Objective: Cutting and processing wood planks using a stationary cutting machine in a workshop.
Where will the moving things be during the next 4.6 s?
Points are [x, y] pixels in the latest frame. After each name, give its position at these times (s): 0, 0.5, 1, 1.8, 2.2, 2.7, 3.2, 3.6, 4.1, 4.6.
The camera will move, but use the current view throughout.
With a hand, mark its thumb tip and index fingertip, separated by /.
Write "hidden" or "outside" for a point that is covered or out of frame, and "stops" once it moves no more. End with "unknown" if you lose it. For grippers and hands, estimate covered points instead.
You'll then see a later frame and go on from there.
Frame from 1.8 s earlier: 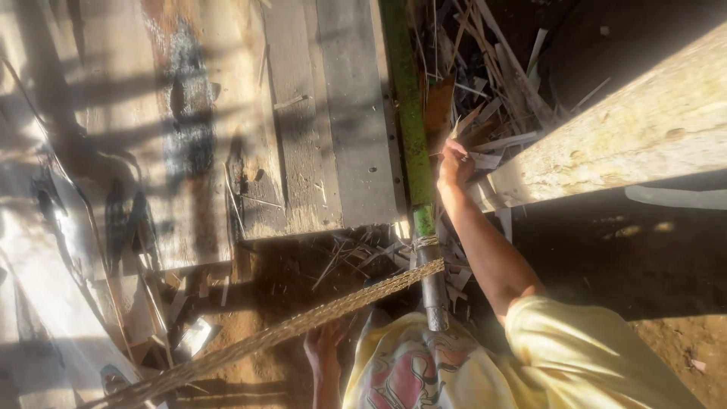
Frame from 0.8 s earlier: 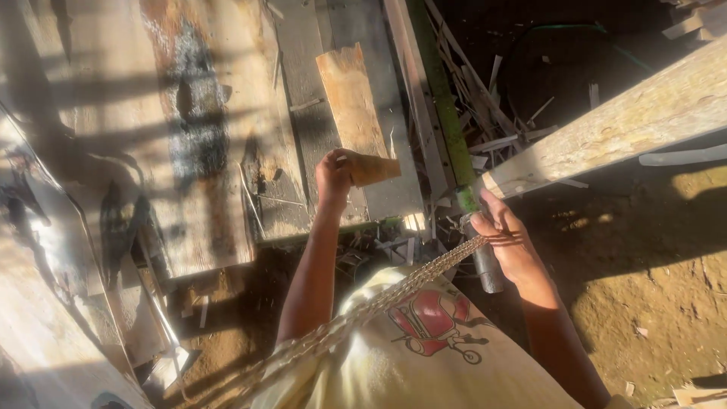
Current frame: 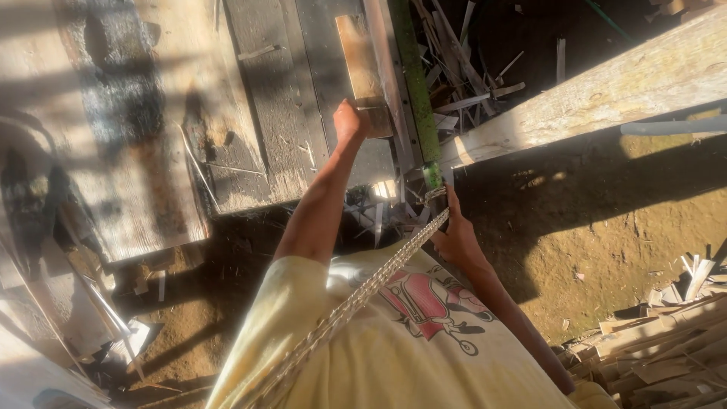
small rectangular veneer piece: [363, 74] [370, 77] [348, 77] [346, 97] [351, 107] [292, 121] [321, 203] [164, 242] outside outside
green cutter blade lever with metal handle: [416, 97] [438, 99] [402, 102] [406, 94] [403, 92] [395, 99] [415, 79] hidden hidden hidden
left hand: [358, 111]/[356, 106] [358, 110]/[357, 103] [348, 116]/[346, 108] [295, 83]/[304, 88] [300, 94]/[310, 94] [281, 168]/[283, 156] [308, 278]/[298, 255] [113, 371]/[99, 348] [16, 356]/outside [52, 372]/[47, 391]
right hand: [429, 232]/[450, 184] [449, 231]/[473, 177] [425, 232]/[439, 188] [430, 227]/[448, 175] [426, 225]/[444, 188] [415, 227]/[428, 198] [479, 207]/[467, 193] [342, 259]/[342, 248] [277, 274]/[279, 256] [160, 328]/[155, 313]

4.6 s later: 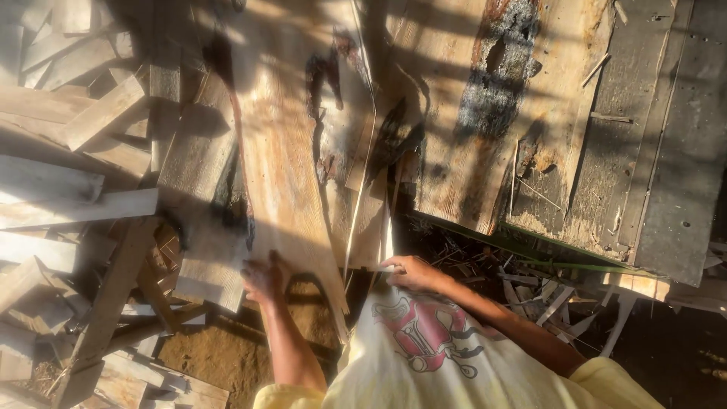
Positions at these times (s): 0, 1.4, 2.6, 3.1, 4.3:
large veneer sheet with forked end: [278, 142] [258, 4] [386, 77] [448, 98] [433, 87]
long thin wood strip with bark end: hidden hidden [320, 139] [320, 139] [320, 99]
left hand: [269, 250]/[241, 261] [268, 234]/[270, 237] [382, 214]/[380, 206] [354, 143]/[318, 118] [276, 88]/[283, 89]
right hand: [390, 280]/[383, 265] [258, 181]/[265, 142] [453, 162]/[449, 148] [509, 145]/[507, 129] [490, 354]/[495, 337]

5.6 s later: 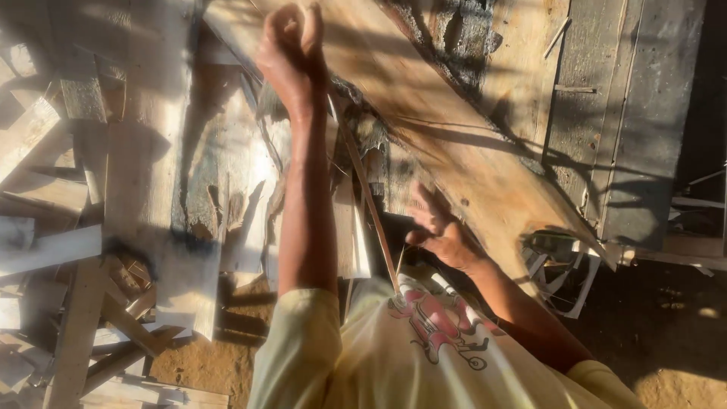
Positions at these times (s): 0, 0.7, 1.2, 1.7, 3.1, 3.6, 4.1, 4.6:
long thin wood strip with bark end: hidden [406, 84] [352, 30] [313, 44] outside [373, 1] [418, 83] [640, 163]
left hand: [312, 14]/[305, 17] [272, 107]/[254, 109] [316, 100]/[308, 99] [312, 91]/[322, 98] [294, 67]/[266, 73] [305, 66]/[294, 55] [332, 86]/[320, 62] [365, 112]/[344, 94]
right hand: [420, 232]/[428, 184] [535, 134]/[529, 128] [453, 111]/[442, 83] [347, 93]/[342, 86] [337, 72]/[344, 70] [398, 21]/[396, 19] [425, 116]/[421, 109] [664, 84]/[649, 95]

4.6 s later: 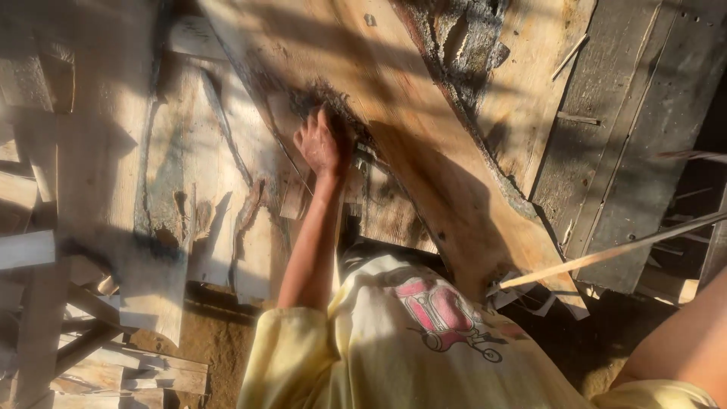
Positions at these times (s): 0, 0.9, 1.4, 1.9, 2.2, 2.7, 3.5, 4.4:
long thin wood strip with bark end: [642, 242] [611, 186] [657, 228] hidden hidden hidden hidden hidden
ragged bark chunk: [329, 111] [339, 113] [355, 119] [317, 120] [334, 104] [329, 103] [386, 67] [425, 140]
left hand: [350, 121]/[325, 99] [364, 125]/[362, 137] [369, 133]/[368, 138] [336, 143]/[330, 131] [322, 128]/[318, 127] [306, 112]/[298, 88] [369, 106]/[353, 84] [397, 165]/[385, 148]
right hand: [697, 147]/[676, 156] [558, 230]/[593, 219] [675, 211]/[698, 206] [659, 115]/[656, 101] [377, 141]/[382, 111] [347, 115]/[339, 108] [419, 83]/[414, 80] [427, 172]/[424, 165]

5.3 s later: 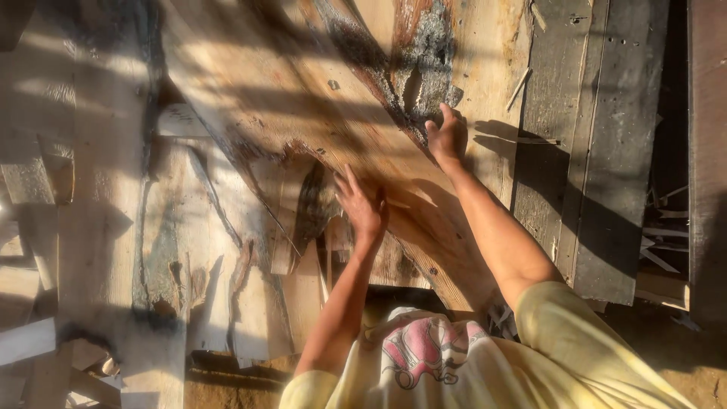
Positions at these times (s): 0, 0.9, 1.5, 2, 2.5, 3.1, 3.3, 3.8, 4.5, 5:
large veneer sheet with forked end: [329, 114] [336, 145] [337, 162] [336, 170] [343, 177] [350, 184] [348, 189] [350, 198] [358, 182] [345, 163]
left hand: [387, 189]/[348, 164] [397, 236]/[381, 227] [401, 251]/[402, 239] [407, 238]/[403, 233] [406, 244]/[407, 242] [402, 247]/[398, 242] [398, 248]/[392, 243] [397, 250]/[392, 243] [393, 231]/[388, 227] [396, 223]/[390, 222]
right hand: [428, 123]/[443, 104] [398, 123]/[417, 100] [402, 141]/[421, 122] [405, 152]/[423, 133] [406, 149]/[420, 142] [411, 151]/[420, 151] [420, 175]/[430, 173] [425, 190]/[432, 184] [447, 197]/[451, 193] [461, 206]/[467, 198]

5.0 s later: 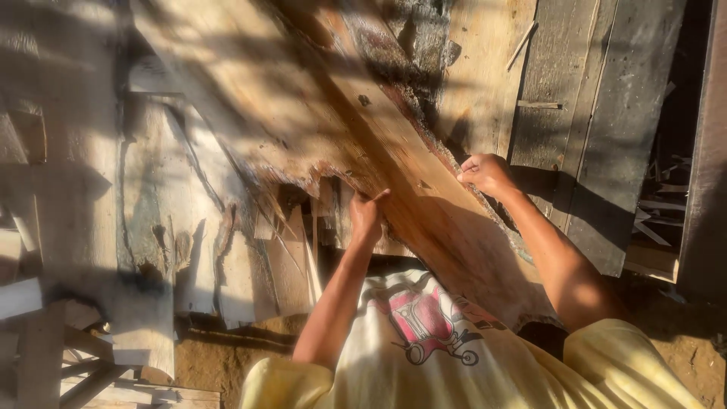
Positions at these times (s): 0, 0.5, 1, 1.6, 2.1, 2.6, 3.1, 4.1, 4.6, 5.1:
large veneer sheet with forked end: [335, 119] [348, 119] [344, 124] [369, 166] [368, 212] [333, 171] [331, 148] [333, 150] [326, 133] [314, 123]
narrow gray bark strip: [500, 225] [500, 225] [500, 225] [500, 225] [485, 218] outside hidden hidden hidden hidden
left hand: [387, 190]/[381, 188] [390, 189]/[382, 183] [365, 179]/[357, 164] [359, 260]/[342, 238] [417, 305]/[412, 302] [414, 300]/[410, 294] [426, 321]/[427, 313] [429, 316]/[429, 313] [432, 304]/[431, 303] [446, 306]/[447, 298]
right hand: [457, 175]/[464, 167] [476, 183]/[481, 174] [502, 258]/[523, 240] [492, 291]/[497, 277] [492, 284]/[495, 284] outside [441, 177]/[454, 157] [417, 160]/[426, 156] [419, 146]/[422, 138] [428, 187]/[448, 155]

